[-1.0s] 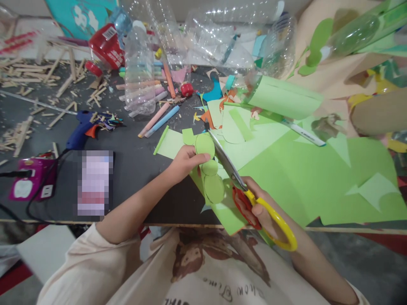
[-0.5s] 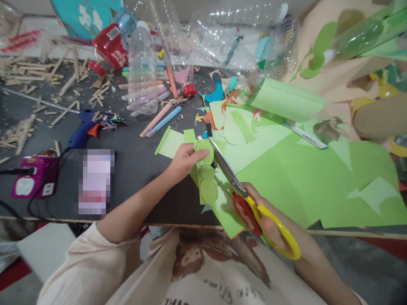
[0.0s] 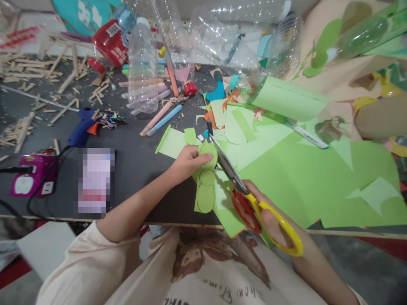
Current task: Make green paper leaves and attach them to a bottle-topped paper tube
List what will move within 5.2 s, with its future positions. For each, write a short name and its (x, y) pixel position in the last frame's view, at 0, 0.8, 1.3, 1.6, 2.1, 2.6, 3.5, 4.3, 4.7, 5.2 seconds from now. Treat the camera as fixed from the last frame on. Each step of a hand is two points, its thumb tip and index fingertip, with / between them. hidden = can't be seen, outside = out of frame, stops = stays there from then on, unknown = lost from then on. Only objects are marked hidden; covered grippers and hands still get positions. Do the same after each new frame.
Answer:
scissors with red and yellow handles: (248, 195) (256, 193) (264, 190) (285, 166) (265, 151) stops
green paper two-leaf cutout: (206, 177) (201, 174) (201, 171) (200, 149) (197, 146) (210, 160) (222, 124) (221, 124) (202, 144) (205, 153)
left hand: (218, 157)/(205, 166) (217, 158)/(205, 167) (219, 154)/(205, 162) (199, 135)/(197, 137) (205, 134)/(198, 133) (221, 159)/(206, 162) (201, 131)/(194, 144) (213, 139)/(202, 145) (225, 154)/(212, 162) (229, 156)/(214, 166)
right hand: (269, 214)/(230, 195) (270, 215)/(238, 194) (269, 208)/(247, 189) (275, 181)/(273, 161) (264, 159)/(265, 146) (221, 149)/(228, 158) (238, 135)/(239, 147) (242, 137)/(235, 157) (223, 157)/(223, 172) (218, 157)/(229, 170)

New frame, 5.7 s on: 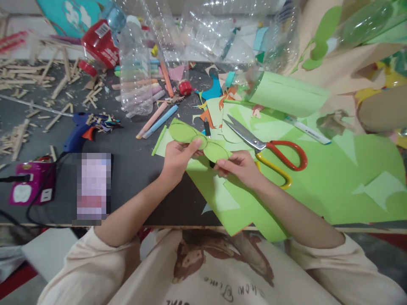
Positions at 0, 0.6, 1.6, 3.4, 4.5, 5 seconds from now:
scissors with red and yellow handles: (263, 147) (263, 147) (264, 147) (265, 183) hidden (249, 186)
green paper two-leaf cutout: (200, 142) (209, 140) (191, 126) (192, 138) (184, 150) (182, 153)
left hand: (208, 139)/(201, 151) (217, 155)/(208, 126) (206, 146)/(208, 143) (209, 150)/(197, 145) (208, 151)/(211, 165) (205, 150)/(216, 161)
right hand: (215, 162)/(217, 174) (217, 156)/(223, 161) (274, 164)/(269, 148) (271, 195)/(254, 193) unknown

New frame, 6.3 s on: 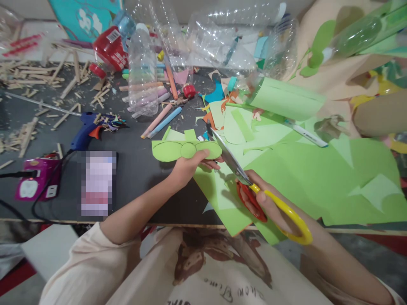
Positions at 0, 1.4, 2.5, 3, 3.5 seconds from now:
green paper two-leaf cutout: (188, 150) (190, 137) (198, 140) stops
left hand: (211, 150)/(218, 162) (211, 149)/(213, 161) (220, 152)/(212, 171) (218, 153)/(215, 168) (215, 152)/(214, 169)
right hand: (256, 193)/(239, 191) (257, 204)/(240, 195) (265, 204)/(239, 195) (260, 203)/(237, 193) (260, 205)/(236, 193)

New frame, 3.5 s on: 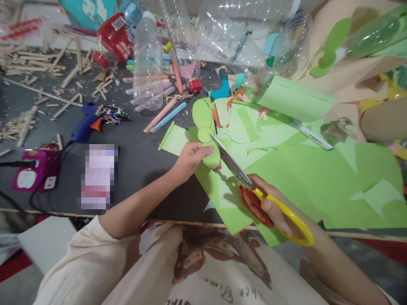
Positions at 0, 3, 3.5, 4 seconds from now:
scissors with red and yellow handles: (254, 187) (244, 181) (247, 183) (247, 186)
green paper two-leaf cutout: (205, 134) (211, 147) stops
left hand: (220, 149)/(217, 167) (220, 146)/(209, 171) (215, 146)/(215, 166) (210, 144)/(208, 164)
right hand: (264, 205)/(239, 192) (277, 196)/(225, 184) (273, 198)/(229, 186) (268, 201)/(229, 186)

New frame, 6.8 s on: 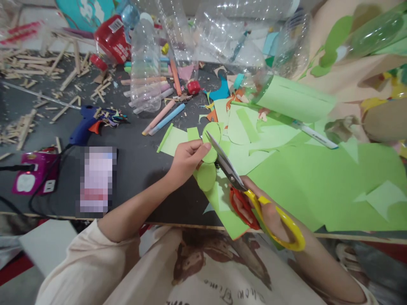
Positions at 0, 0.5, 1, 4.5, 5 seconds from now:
green paper two-leaf cutout: (209, 155) (208, 154) (220, 159) (221, 168) (221, 167)
left hand: (214, 142)/(194, 162) (214, 144)/(193, 160) (225, 156)/(208, 171) (222, 152)/(207, 175) (224, 152)/(207, 174)

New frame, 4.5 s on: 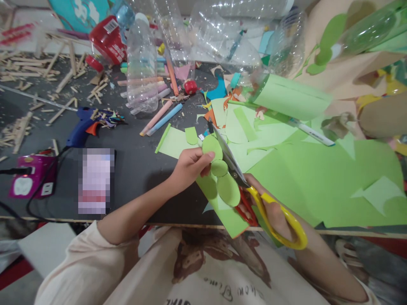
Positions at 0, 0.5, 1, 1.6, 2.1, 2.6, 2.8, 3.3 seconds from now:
scissors with red and yellow handles: hidden (249, 186) (254, 186) (261, 188) (266, 188) (276, 164) (278, 158) (288, 146)
green paper two-leaf cutout: (219, 168) (218, 167) (215, 167) (208, 166) (204, 165) (203, 161) (200, 153) (188, 141)
left hand: (220, 152)/(205, 175) (221, 152)/(206, 174) (219, 151)/(205, 172) (213, 152)/(199, 166) (212, 150)/(201, 165) (210, 144)/(199, 160) (205, 137)/(197, 151) (189, 121)/(181, 132)

